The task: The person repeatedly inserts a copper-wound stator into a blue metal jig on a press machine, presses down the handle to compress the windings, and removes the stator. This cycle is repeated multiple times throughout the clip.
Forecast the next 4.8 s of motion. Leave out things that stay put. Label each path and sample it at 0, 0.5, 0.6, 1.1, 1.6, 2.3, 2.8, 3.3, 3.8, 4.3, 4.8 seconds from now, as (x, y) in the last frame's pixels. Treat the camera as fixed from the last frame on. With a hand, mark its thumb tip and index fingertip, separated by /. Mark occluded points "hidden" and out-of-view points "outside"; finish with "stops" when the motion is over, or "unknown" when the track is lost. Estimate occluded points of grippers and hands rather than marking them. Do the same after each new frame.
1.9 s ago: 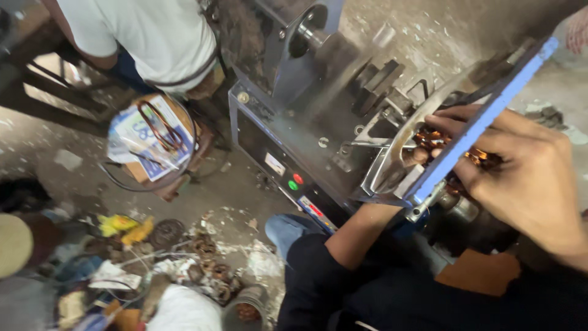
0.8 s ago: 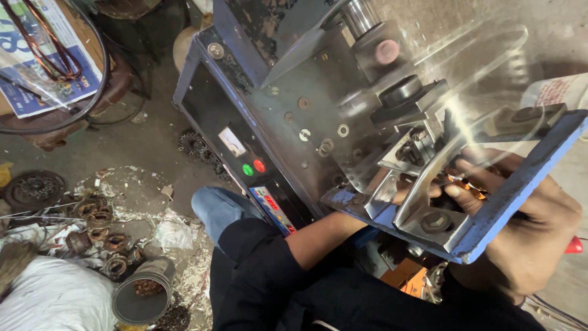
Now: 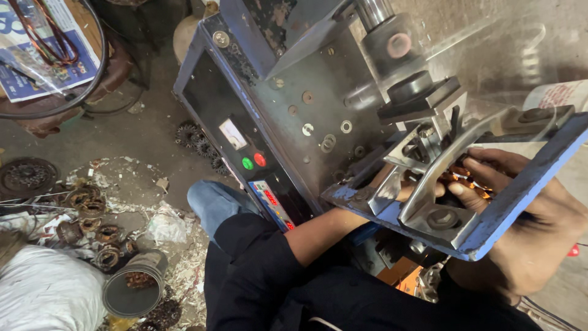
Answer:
copper-wound stator: (469, 181) (469, 181) (470, 182) (470, 182) (477, 210) (486, 228) (491, 237) (492, 231) stops
left hand: (440, 184)/(446, 168) (441, 184)/(447, 166) (441, 184)/(446, 166) (438, 182)/(444, 165) (411, 178)/(417, 162) (393, 166)/(397, 150) (407, 148)/(410, 132) (401, 160)/(402, 141) (392, 173)/(406, 139) (395, 182)/(415, 137) (388, 184)/(418, 147)
right hand: (457, 191)/(481, 159) (455, 191)/(479, 161) (456, 190)/(478, 163) (456, 192)/(478, 163) (470, 201)/(480, 174) (465, 206)/(483, 188) (475, 211)/(501, 191) (476, 207)/(496, 191) stops

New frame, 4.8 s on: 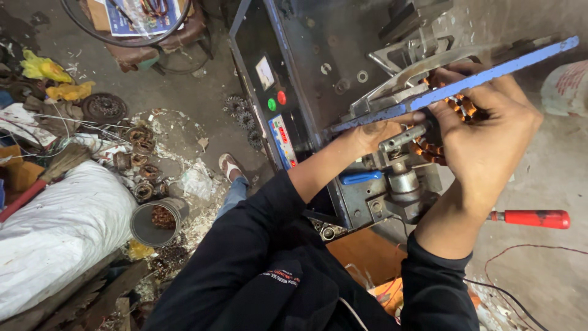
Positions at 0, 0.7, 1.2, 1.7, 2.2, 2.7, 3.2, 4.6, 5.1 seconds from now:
copper-wound stator: (443, 121) (442, 124) (436, 125) (425, 122) (427, 122) (422, 123) (424, 123) (438, 135) (444, 138)
left hand: (381, 117)/(421, 98) (379, 118)/(416, 86) (363, 160)/(382, 156) (354, 12)/outside outside outside (369, 148)/(367, 123) (408, 153)/(421, 114) (409, 155)/(416, 116)
right hand: (434, 103)/(445, 72) (435, 104)/(447, 74) (427, 101)/(441, 68) (422, 100)/(437, 73) (422, 103)/(436, 74) (418, 104)/(432, 77) (422, 105)/(437, 79) (420, 135)/(471, 140) (432, 132)/(474, 137)

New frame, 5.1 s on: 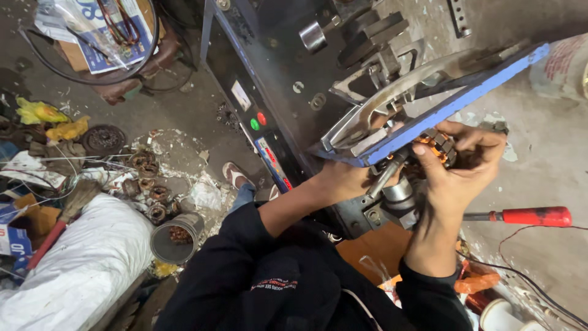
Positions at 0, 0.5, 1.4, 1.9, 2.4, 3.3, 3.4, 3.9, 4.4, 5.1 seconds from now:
copper-wound stator: (430, 150) (428, 153) (411, 154) (405, 159) (432, 159) (439, 141) (437, 140) (439, 136) (443, 134) (442, 129)
left hand: (397, 171)/(397, 133) (397, 171)/(399, 137) outside/(405, 326) outside (395, 219)/(406, 191) (384, 126)/(420, 97) (372, 136)/(415, 99) (388, 119)/(406, 96) (393, 112)/(408, 92) (352, 166)/(361, 146)
right hand: (417, 145)/(463, 144) (412, 146)/(453, 128) (419, 139)/(427, 129) (404, 153)/(424, 130) (446, 147)/(452, 139) (434, 122)/(441, 112) (431, 119)/(441, 110) (427, 115)/(424, 94) (427, 106)/(427, 85) (436, 96)/(445, 88)

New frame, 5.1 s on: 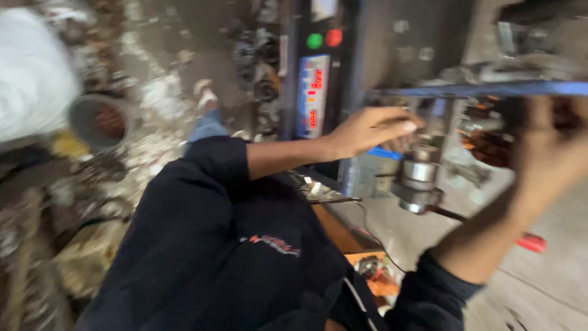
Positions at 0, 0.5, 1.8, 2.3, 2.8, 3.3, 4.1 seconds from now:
copper-wound stator: (510, 129) (491, 135) (514, 129) stops
left hand: (405, 125)/(413, 115) (314, 96)/(307, 61) (443, 102)/(493, 79) (451, 102)/(478, 89) (464, 99)/(484, 88) (461, 100)/(489, 83) (477, 107)/(481, 92)
right hand: (535, 96)/(537, 96) (522, 108)/(524, 104) (535, 103)/(556, 76) (534, 101)/(557, 72) (535, 101)/(552, 81) (538, 94)/(555, 77) (538, 96)/(556, 77)

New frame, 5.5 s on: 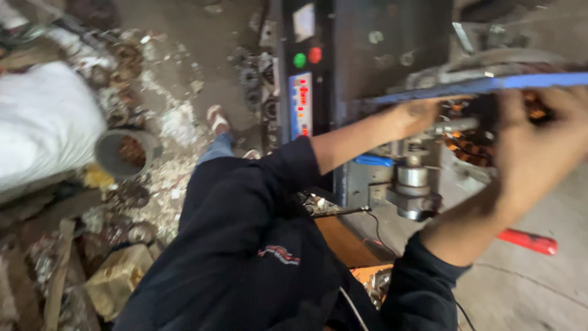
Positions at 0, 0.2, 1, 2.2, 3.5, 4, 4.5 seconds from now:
left hand: (444, 101)/(488, 84) (482, 77)/(497, 81) (456, 91)/(479, 77) (458, 91)/(462, 89) (445, 97)/(462, 78) (445, 91)/(466, 79) (420, 104)/(468, 92)
right hand: (511, 102)/(521, 80) (507, 85)/(516, 86) (504, 86)/(522, 78) (506, 88)/(520, 65) (504, 91)/(519, 69) stops

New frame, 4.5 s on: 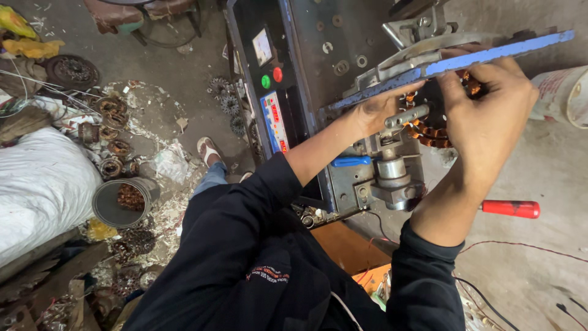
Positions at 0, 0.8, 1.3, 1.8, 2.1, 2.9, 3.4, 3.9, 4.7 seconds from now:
left hand: (381, 99)/(425, 78) (373, 174)/(381, 155) (419, 145)/(468, 122) unknown
right hand: (446, 75)/(456, 52) (452, 93)/(457, 75) (401, 180)/(400, 165) unknown

